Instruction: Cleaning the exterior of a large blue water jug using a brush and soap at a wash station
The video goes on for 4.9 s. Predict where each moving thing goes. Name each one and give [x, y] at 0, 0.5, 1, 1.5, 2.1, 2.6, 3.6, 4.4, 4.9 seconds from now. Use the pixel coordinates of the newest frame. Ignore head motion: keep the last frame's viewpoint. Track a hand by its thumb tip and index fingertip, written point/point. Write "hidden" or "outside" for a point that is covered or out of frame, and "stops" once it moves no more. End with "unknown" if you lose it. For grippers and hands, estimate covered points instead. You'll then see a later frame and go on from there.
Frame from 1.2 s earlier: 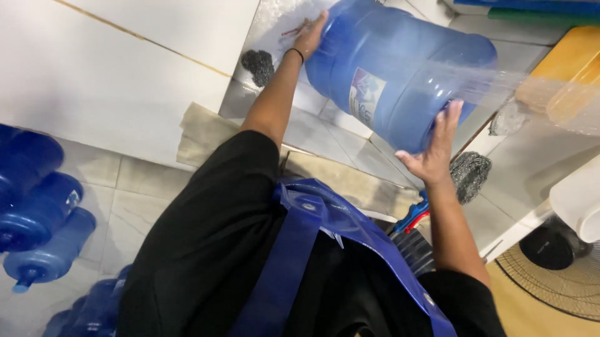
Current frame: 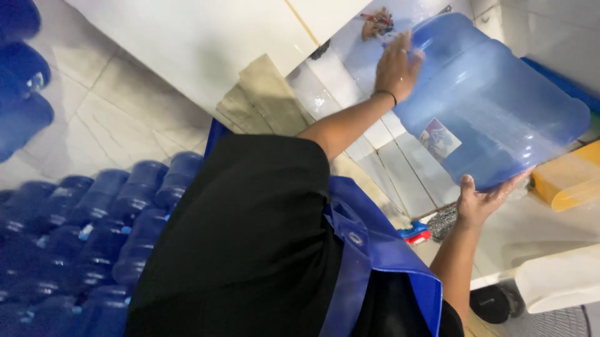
large blue water jug: [487, 101] [473, 101] [475, 97] [491, 99] [459, 108] [470, 111] [478, 113] [450, 116] [466, 117]
left hand: [414, 49]/[409, 32] [531, 144]/[559, 110] [399, 27]/[392, 40] [477, 65]/[482, 36] [432, 14]/[419, 2] [506, 121]/[526, 94] [501, 91]/[512, 65] [411, 6]/[394, 6] [514, 147]/[546, 131]
right hand: [469, 174]/[528, 168] [463, 175]/[521, 169] [469, 160]/[525, 162] [463, 162]/[529, 168] [412, 173]/[487, 166] [464, 176]/[510, 158] [454, 178]/[508, 149] [454, 175]/[522, 152] [455, 164]/[484, 147]

